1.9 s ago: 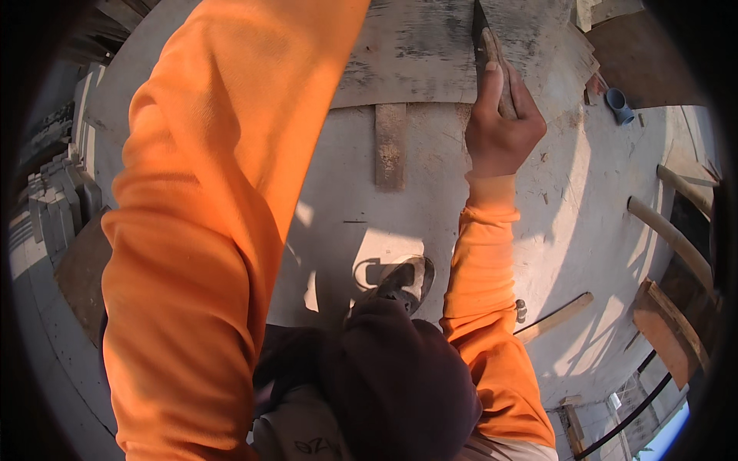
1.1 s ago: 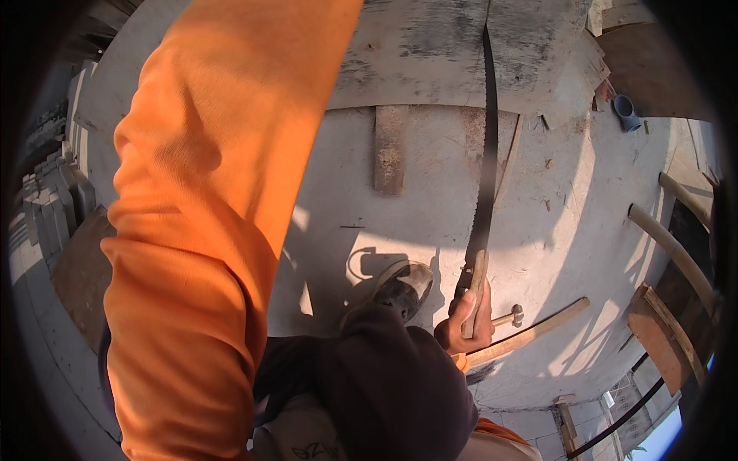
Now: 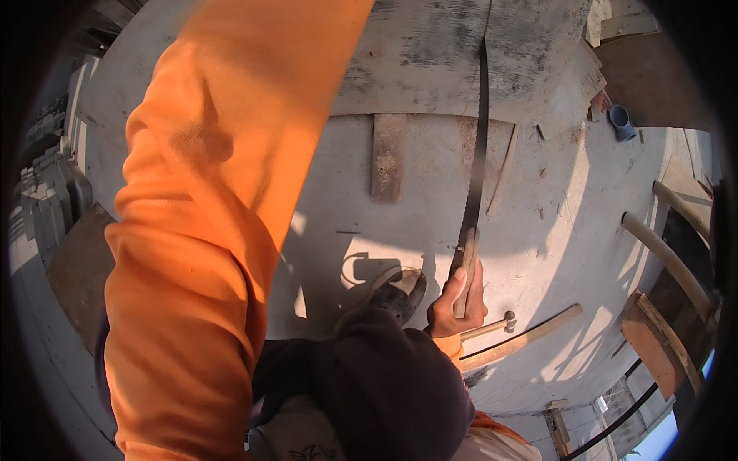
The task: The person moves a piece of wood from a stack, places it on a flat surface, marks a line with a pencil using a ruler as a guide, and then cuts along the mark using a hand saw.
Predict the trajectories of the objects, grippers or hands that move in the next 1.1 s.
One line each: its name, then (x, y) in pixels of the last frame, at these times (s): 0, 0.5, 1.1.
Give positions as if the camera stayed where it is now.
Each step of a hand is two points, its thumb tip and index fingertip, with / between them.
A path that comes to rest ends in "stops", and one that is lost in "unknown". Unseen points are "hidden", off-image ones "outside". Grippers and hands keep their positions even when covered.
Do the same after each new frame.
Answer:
hand saw with wooden handle: (477, 179) (483, 160) (502, 97)
right hand: (464, 270)/(472, 249) (483, 222)/(493, 205) (498, 159)/(508, 144)

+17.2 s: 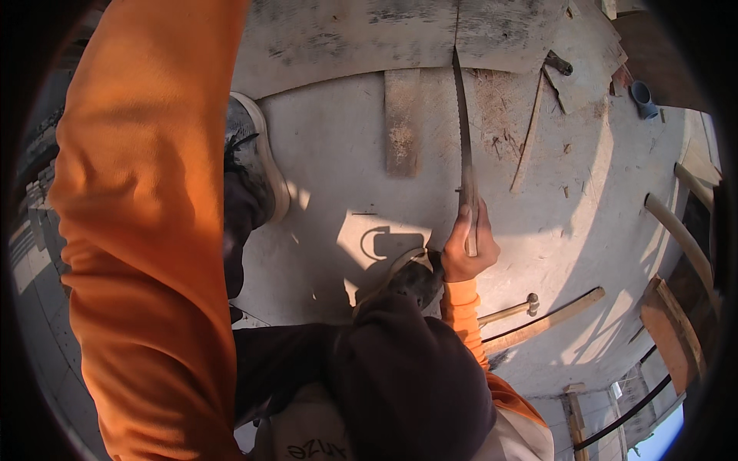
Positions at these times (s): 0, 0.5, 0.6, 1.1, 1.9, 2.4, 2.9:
hand saw with wooden handle: (466, 156) (468, 167) (474, 110) (469, 99) (455, 122) (464, 112) (578, 237)
large weathered plywood sheet: hidden hidden hidden (359, 2) outside outside outside
right hand: (467, 211)/(482, 194) (470, 224)/(479, 209) (470, 162)/(484, 147) (461, 144)/(473, 130) (444, 180)/(464, 165) (456, 161)/(474, 148) (521, 266)/(547, 265)

